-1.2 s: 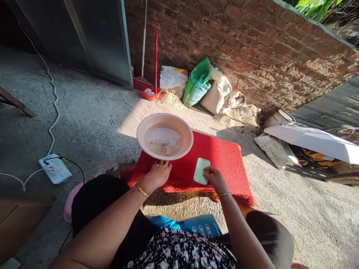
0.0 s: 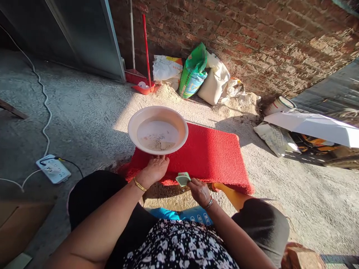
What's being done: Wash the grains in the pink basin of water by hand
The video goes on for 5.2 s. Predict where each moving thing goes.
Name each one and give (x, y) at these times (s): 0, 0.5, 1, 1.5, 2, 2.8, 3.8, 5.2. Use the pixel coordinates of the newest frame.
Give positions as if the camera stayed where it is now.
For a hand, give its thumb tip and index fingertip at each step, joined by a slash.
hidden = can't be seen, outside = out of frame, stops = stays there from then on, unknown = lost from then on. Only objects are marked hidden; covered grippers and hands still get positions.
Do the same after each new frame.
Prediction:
pale green scrub brush: (183, 179) (229, 187) (183, 155) (217, 160) (239, 166) (257, 182) (187, 141) (208, 133)
left hand: (163, 163)/(165, 163) (164, 162)/(165, 163) (162, 163)/(164, 163) (165, 161)/(166, 163) (169, 161)/(170, 163) (182, 165)/(185, 157) (184, 165)/(184, 159) (183, 166)/(183, 159)
right hand: (190, 185)/(186, 187) (233, 193)/(229, 195) (184, 156)/(186, 155) (218, 162)/(220, 160) (243, 168)/(243, 166) (260, 183)/(260, 181) (183, 143)/(187, 138) (203, 138)/(206, 134)

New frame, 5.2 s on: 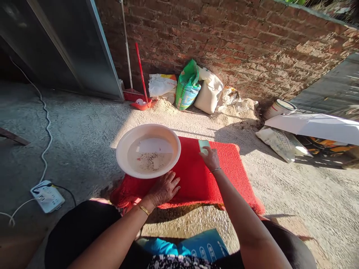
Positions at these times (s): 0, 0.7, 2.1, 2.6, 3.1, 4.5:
pale green scrub brush: (204, 147) (230, 144) (253, 165) (250, 176) (246, 170) (247, 181)
right hand: (200, 153)/(202, 148) (227, 150)/(230, 146) (252, 164)/(251, 166) (249, 168)/(249, 173) (243, 175)/(244, 174) (235, 186)/(235, 182)

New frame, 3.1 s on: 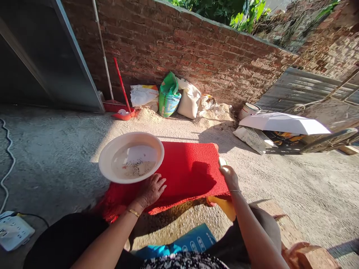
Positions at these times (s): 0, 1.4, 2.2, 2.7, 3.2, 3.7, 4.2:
pale green scrub brush: (223, 164) (224, 173) (251, 186) (194, 191) (245, 194) (227, 190) (183, 176)
right hand: (220, 168)/(222, 168) (215, 179)/(216, 176) (243, 186)/(247, 186) (195, 203)/(194, 193) (239, 197)/(242, 195) (225, 197)/(226, 192) (184, 186)/(185, 178)

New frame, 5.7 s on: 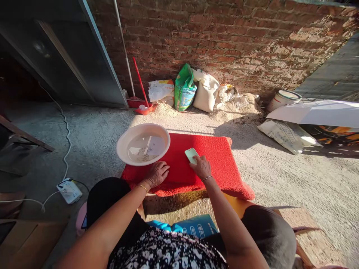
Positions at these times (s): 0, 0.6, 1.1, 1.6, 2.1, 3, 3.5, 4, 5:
pale green scrub brush: (192, 156) (237, 161) (181, 149) (244, 158) (177, 140) (210, 138) (187, 133) (201, 138) (234, 148)
right hand: (191, 164)/(193, 158) (229, 164)/(235, 163) (179, 156)/(182, 151) (236, 159)/(243, 159) (175, 146)/(179, 142) (206, 142)/(211, 140) (185, 138)/(188, 135) unknown

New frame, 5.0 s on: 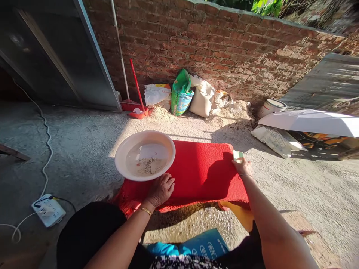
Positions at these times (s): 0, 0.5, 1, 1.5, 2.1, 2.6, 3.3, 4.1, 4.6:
pale green scrub brush: (238, 156) (195, 164) (248, 175) (191, 188) (260, 193) (186, 191) (207, 187) (249, 187) (183, 178)
left hand: (173, 183)/(176, 180) (172, 183)/(176, 179) (173, 182)/(176, 179) (173, 182)/(175, 179) (173, 182)/(176, 180) (173, 184)/(175, 182) (165, 193)/(168, 184) (161, 194)/(164, 187) (152, 190)/(157, 189)
right hand: (232, 160)/(237, 160) (195, 173)/(197, 168) (241, 180)/(246, 179) (192, 199)/(194, 190) (252, 198)/(257, 195) (187, 202)/(188, 194) (205, 197)/(209, 190) (241, 191)/(245, 189) (184, 190)/(185, 183)

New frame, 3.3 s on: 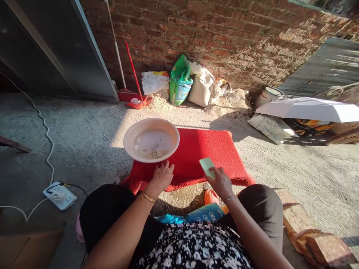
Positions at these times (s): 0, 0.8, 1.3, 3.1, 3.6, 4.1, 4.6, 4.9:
pale green scrub brush: (208, 167) (245, 166) (186, 161) (221, 153) (206, 153) (246, 156) (180, 128) (188, 128)
left hand: (170, 174)/(172, 166) (167, 175)/(169, 169) (159, 171)/(163, 171) (165, 170)/(168, 168) (167, 174)/(168, 169) (167, 173)/(169, 169) (165, 174)/(168, 170) (164, 175)/(168, 170)
right hand: (207, 175)/(210, 170) (238, 170)/(242, 168) (188, 171)/(188, 165) (218, 159)/(222, 155) (204, 161)/(206, 157) (239, 157)/(244, 158) (179, 134)/(181, 132) (187, 134)/(189, 130)

